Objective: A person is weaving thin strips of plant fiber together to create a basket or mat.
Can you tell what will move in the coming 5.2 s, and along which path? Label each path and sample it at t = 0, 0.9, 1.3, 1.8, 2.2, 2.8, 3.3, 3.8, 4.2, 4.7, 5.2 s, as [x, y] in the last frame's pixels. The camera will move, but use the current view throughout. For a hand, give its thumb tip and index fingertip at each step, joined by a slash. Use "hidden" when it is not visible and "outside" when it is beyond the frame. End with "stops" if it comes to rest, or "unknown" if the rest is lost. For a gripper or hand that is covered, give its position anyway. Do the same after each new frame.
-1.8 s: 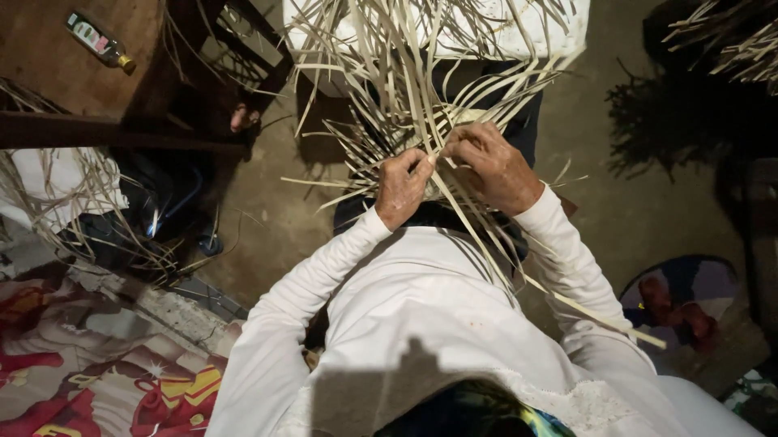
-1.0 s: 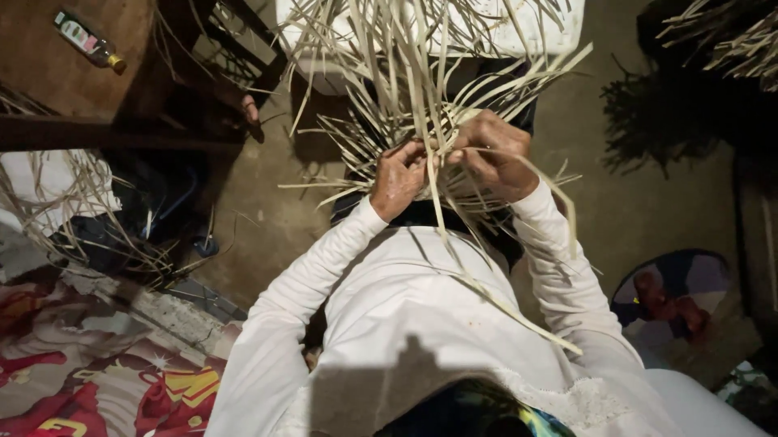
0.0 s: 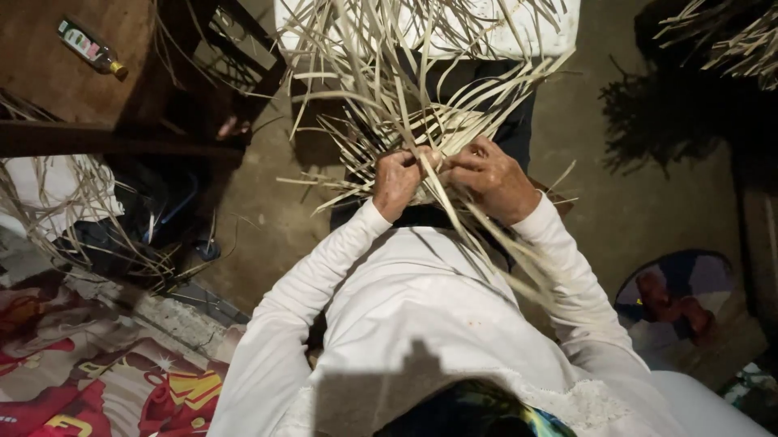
partly woven straw basket with loose strips: [433, 149] [430, 149] [429, 149] [429, 149] [427, 146] [439, 131] [445, 130] [451, 126] [444, 126] [435, 117] [426, 116]
left hand: [444, 153]/[433, 157] [433, 154]/[432, 165] [434, 161]/[430, 173] [443, 160]/[435, 176] [443, 166]/[439, 166] [462, 135]/[451, 136] [461, 139]/[462, 126] [450, 144]/[458, 131] [421, 115]/[425, 105] [430, 138]/[430, 136] [423, 132]/[428, 122]
right hand: [442, 179]/[447, 178] [446, 156]/[447, 164] [449, 168]/[457, 159] [441, 168]/[453, 166] [458, 131]/[459, 135] [454, 144]/[461, 111] [463, 160]/[465, 161] [454, 184]/[442, 178] [527, 176]/[510, 163] [442, 136]/[437, 116] [433, 126]/[437, 121]

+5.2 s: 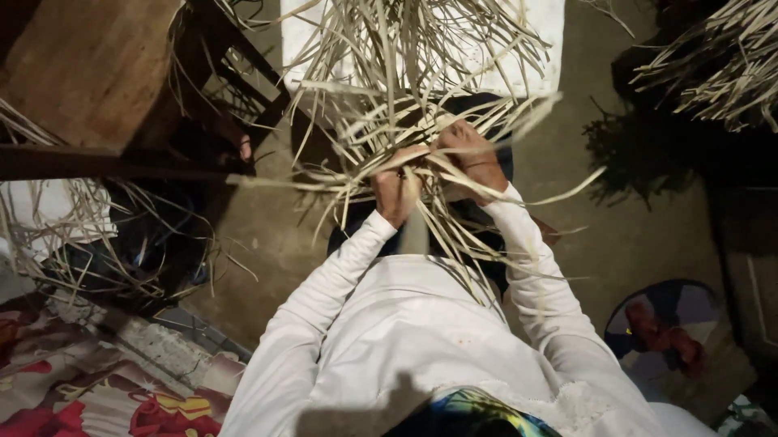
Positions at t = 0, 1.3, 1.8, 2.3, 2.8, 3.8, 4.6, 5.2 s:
left hand: [422, 162]/[426, 153] [405, 170]/[404, 172] [409, 166]/[405, 168] [403, 153]/[405, 144] [412, 170]/[417, 165] [418, 166]/[422, 161] [422, 164]/[416, 166] [418, 166]/[412, 173]
right hand: [433, 157]/[436, 152] [436, 174]/[430, 154] [418, 132]/[404, 95] [424, 184]/[420, 172] [419, 161]/[427, 164] [423, 156]/[432, 163] [457, 145]/[457, 150] [420, 151]/[433, 151]

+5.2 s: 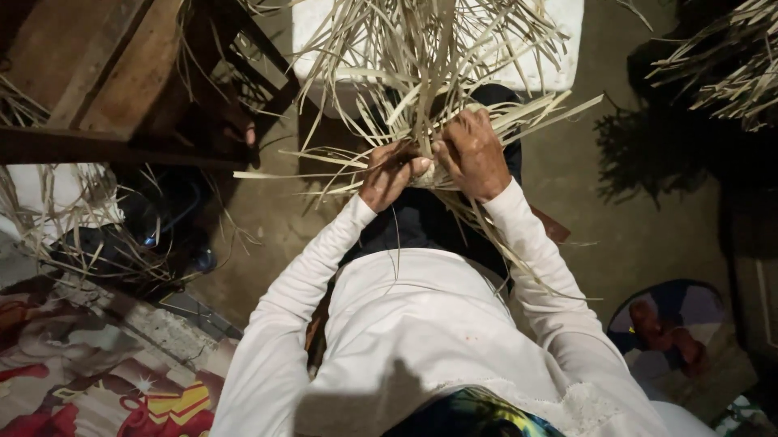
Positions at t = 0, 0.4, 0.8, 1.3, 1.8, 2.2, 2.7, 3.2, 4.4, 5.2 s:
left hand: [432, 156]/[426, 164] [432, 155]/[428, 155] [434, 155]/[433, 159] [434, 156]/[432, 149] [434, 151]/[432, 150] [431, 154]/[431, 149] [445, 150]/[429, 168] [443, 154]/[435, 165] [448, 153]/[435, 169] [452, 151]/[442, 149]
right hand: [434, 141]/[447, 142] [434, 154]/[439, 147] [427, 144]/[442, 145] [451, 181]/[437, 175] [441, 149]/[437, 135] [426, 140]/[438, 135] [452, 154]/[455, 149] [438, 159]/[444, 155] [453, 185]/[458, 174] [456, 153]/[457, 157]

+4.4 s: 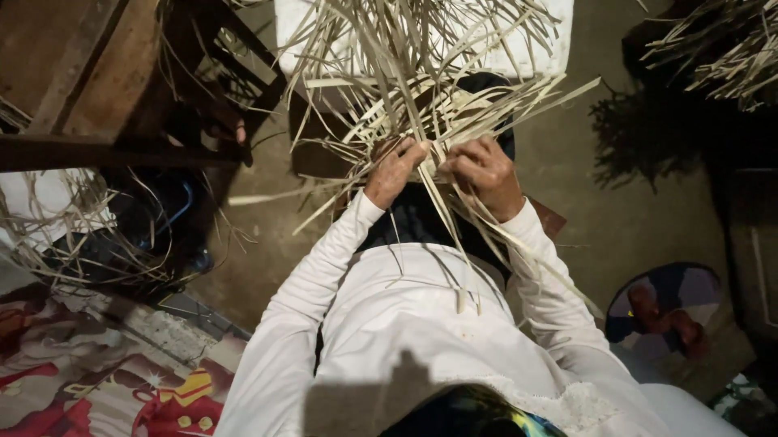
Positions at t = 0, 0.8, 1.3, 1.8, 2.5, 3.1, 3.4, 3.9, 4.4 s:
left hand: [436, 149]/[424, 165] [441, 145]/[432, 144] [435, 161]/[433, 157] [438, 145]/[432, 131] [447, 144]/[438, 157] [440, 149]/[435, 142] [447, 152]/[445, 149] [452, 142]/[439, 141] [426, 152]/[432, 158]
right hand: [442, 181]/[447, 170] [444, 149]/[445, 152] [436, 134]/[446, 136] [446, 137]/[452, 135] [449, 182]/[449, 180] [453, 149]/[454, 136] [448, 152]/[446, 136] [475, 215]/[480, 213] [440, 164]/[444, 139]

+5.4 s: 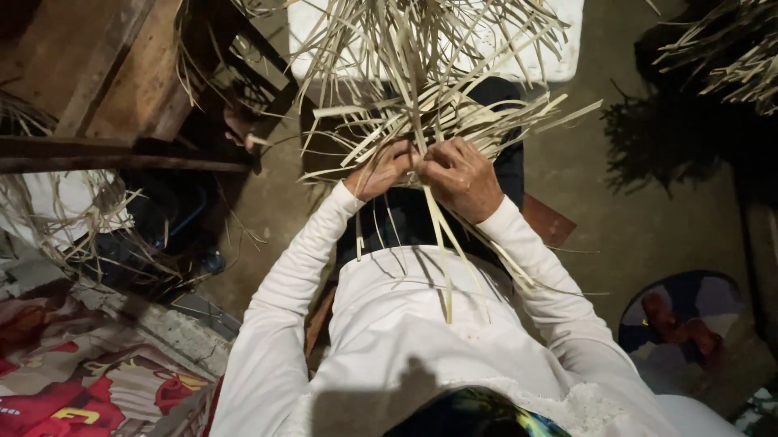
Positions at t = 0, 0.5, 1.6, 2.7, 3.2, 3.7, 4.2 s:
partly woven straw basket with loose strips: [429, 140] [428, 140] [432, 143] [435, 139] [435, 139] [436, 138] [445, 139]
left hand: [435, 157]/[428, 162] [423, 168]/[422, 157] [432, 174]/[429, 159] [440, 167]/[433, 160] [435, 161]/[432, 156] [407, 158]/[411, 146] [443, 151]/[435, 159]
right hand: [423, 169]/[425, 170] [421, 172]/[429, 178] [438, 152]/[455, 163] [439, 139]/[452, 141] [421, 156]/[438, 152] [446, 196]/[454, 177] [486, 183]/[470, 182]

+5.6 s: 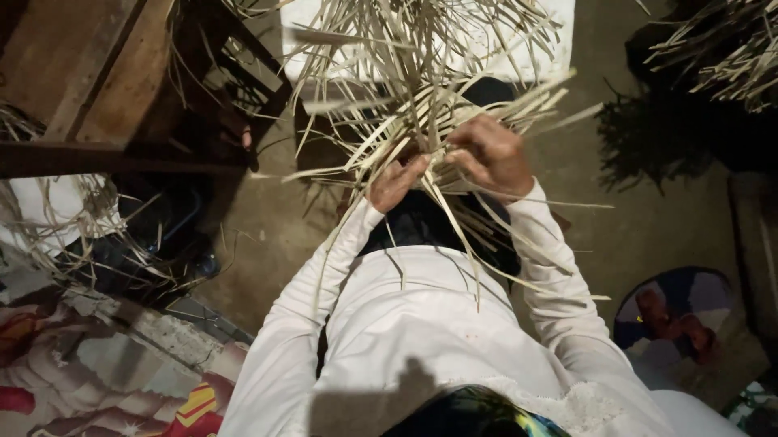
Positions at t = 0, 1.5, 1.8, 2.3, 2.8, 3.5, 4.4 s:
left hand: [407, 165]/[406, 152] [440, 156]/[431, 148] [450, 150]/[443, 140] [444, 151]/[442, 138] [443, 159]/[447, 143] [444, 160]/[449, 146] [453, 161]/[456, 146]
right hand: [447, 153]/[453, 139] [448, 143]/[456, 149] [450, 158]/[456, 147] [448, 159]/[455, 143] [450, 158]/[455, 146] [454, 151]/[465, 154] [453, 147]/[462, 164]

